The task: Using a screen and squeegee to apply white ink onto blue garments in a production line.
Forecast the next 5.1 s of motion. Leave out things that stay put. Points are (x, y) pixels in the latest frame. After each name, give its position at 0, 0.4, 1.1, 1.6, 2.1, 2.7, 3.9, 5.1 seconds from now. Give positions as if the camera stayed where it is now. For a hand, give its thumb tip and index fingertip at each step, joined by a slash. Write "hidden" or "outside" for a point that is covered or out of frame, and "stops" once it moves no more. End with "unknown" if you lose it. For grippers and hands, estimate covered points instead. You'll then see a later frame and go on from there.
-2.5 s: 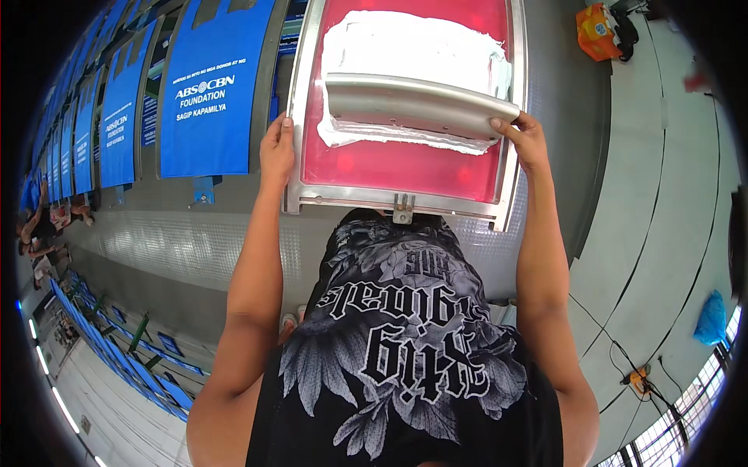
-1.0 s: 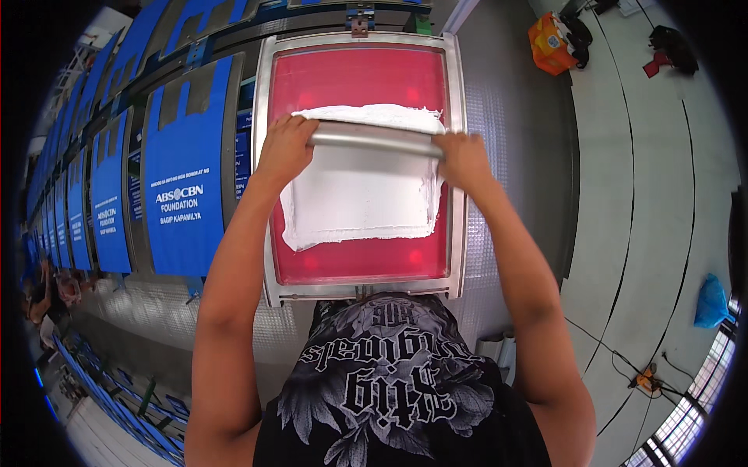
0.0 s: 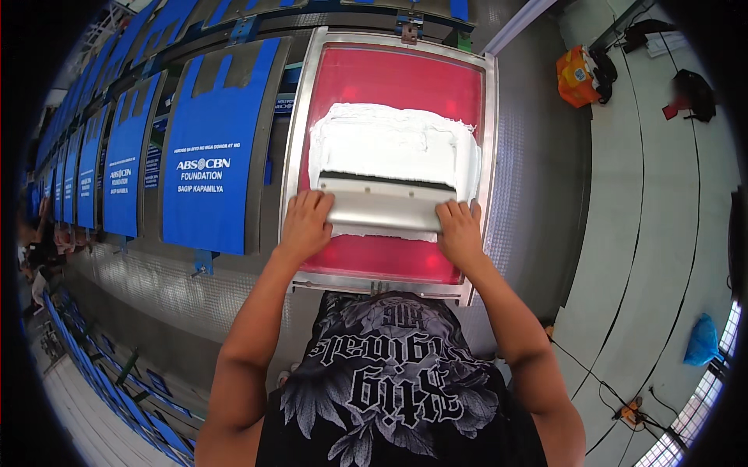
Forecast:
metal-handled squeegee: (386, 205) (388, 216) (398, 142) (390, 184) (388, 227) (390, 227) (391, 111) (384, 195)
left hand: (322, 218)/(329, 197) (319, 219)/(324, 199) (349, 142)/(344, 127) (326, 190)/(333, 172) (322, 236)/(333, 216) (323, 235)/(332, 216) (387, 304)/(384, 316) (271, 209)/(266, 204)
right hand: (449, 224)/(442, 211) (465, 232)/(455, 212) (467, 164)/(457, 143) (461, 205)/(448, 185) (457, 244)/(444, 225) (459, 247)/(446, 227) (448, 130)/(431, 111) (445, 207)/(449, 193)

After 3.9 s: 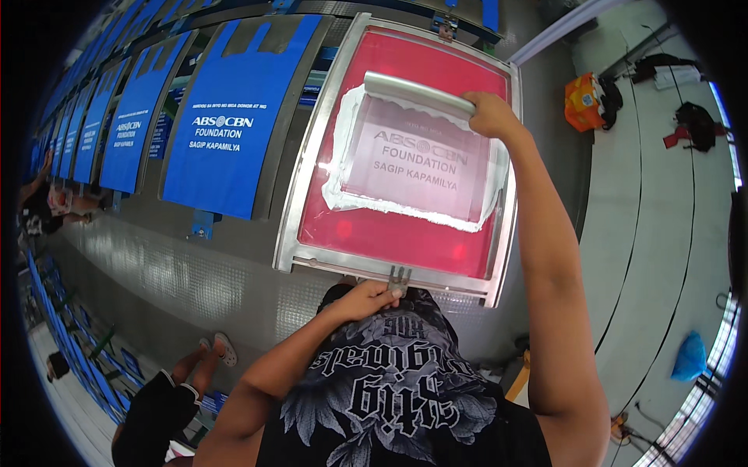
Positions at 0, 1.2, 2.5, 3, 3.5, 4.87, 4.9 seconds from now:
aluminum printing screen with red mesh: (411, 158) (403, 153) (614, 115) (578, 57) (505, 5) (423, 77) (423, 77)
metal-handled squeegee: (423, 96) (408, 177) (622, 143) (594, 78) (519, 14) (426, 65) (426, 65)
left hand: (400, 293)/(393, 308) (284, 180)/(278, 176) (589, 100)/(575, 90) (552, 48)/(538, 46) (490, 15)/(478, 17) (468, 78)/(468, 86) (469, 77)/(468, 85)
right hand: (477, 120)/(461, 102) (468, 194)/(471, 183) (654, 173)/(653, 167) (626, 95)/(626, 92) (547, 15)/(544, 12) (408, 49)/(401, 55) (408, 50)/(401, 56)

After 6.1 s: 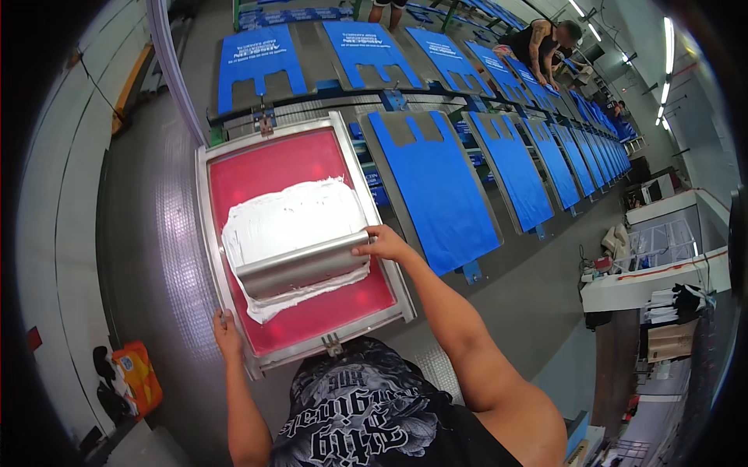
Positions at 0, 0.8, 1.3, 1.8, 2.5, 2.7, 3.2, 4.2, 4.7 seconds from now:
metal-handled squeegee: (304, 265) (294, 233) (311, 282) (325, 304) (321, 299) (295, 220) (299, 238) (276, 187) (271, 195)
left hand: (226, 311)/(221, 309) (250, 250)/(245, 237) (270, 312)/(263, 291) (283, 334)/(279, 316) (275, 324)/(273, 307) (259, 237)/(252, 230) (259, 260)/(255, 250) (245, 241)/(225, 230) (349, 354)/(354, 365)
right hand: (354, 253)/(355, 239) (353, 218)/(343, 209) (373, 262)/(361, 252) (385, 289)/(372, 280) (378, 281)/(359, 271) (349, 206)/(336, 200) (356, 227)/(343, 217) (337, 173)/(323, 168) (315, 183)/(300, 177)

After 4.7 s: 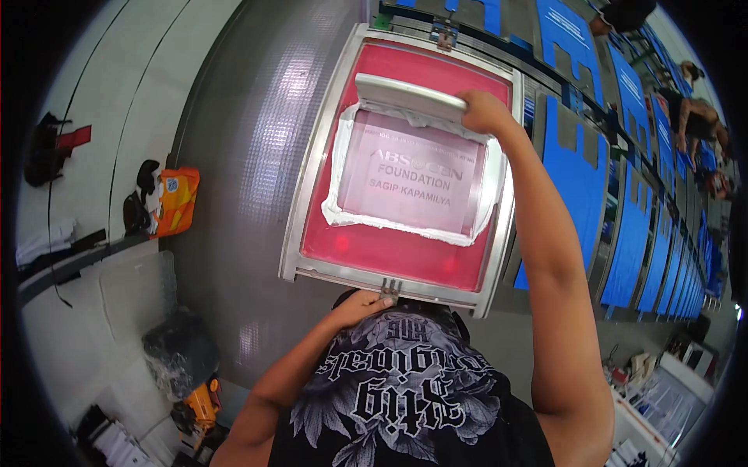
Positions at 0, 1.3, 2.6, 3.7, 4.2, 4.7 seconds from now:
aluminum printing screen with red mesh: (409, 167) (416, 165) (546, 221) (553, 213) stops
metal-handled squeegee: (415, 98) (413, 190) (553, 237) (568, 202) (559, 261) (553, 280)
left hand: (389, 302)/(384, 313) (291, 191)/(288, 184) (489, 234)/(476, 223) (534, 203)/(545, 188) (523, 264)/(534, 250) (519, 278)/(530, 267)
right hand: (470, 117)/(457, 100) (475, 212)/(477, 203) (592, 255)/(591, 242) (592, 223)/(590, 213) (586, 276)/(585, 264) (580, 293)/(576, 279)

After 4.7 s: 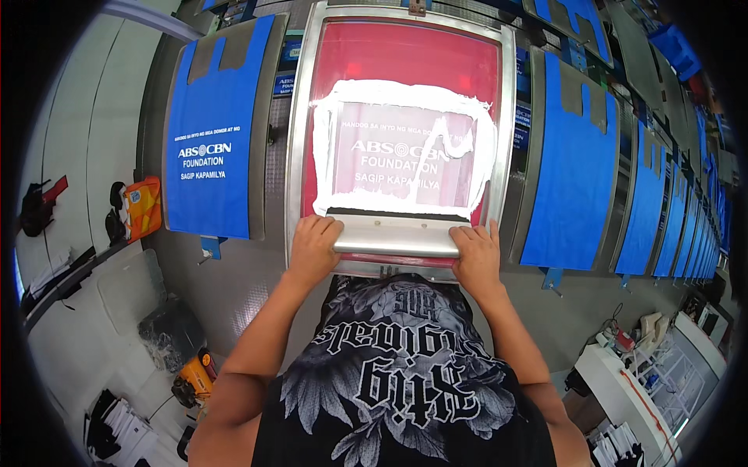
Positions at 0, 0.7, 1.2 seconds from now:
metal-handled squeegee: (396, 235) (400, 179) (404, 75)
left hand: (331, 236)/(340, 221) (339, 184)/(342, 165) (342, 158)/(323, 138)
right hand: (465, 250)/(454, 231) (472, 198)/(461, 176) (492, 98)/(472, 80)

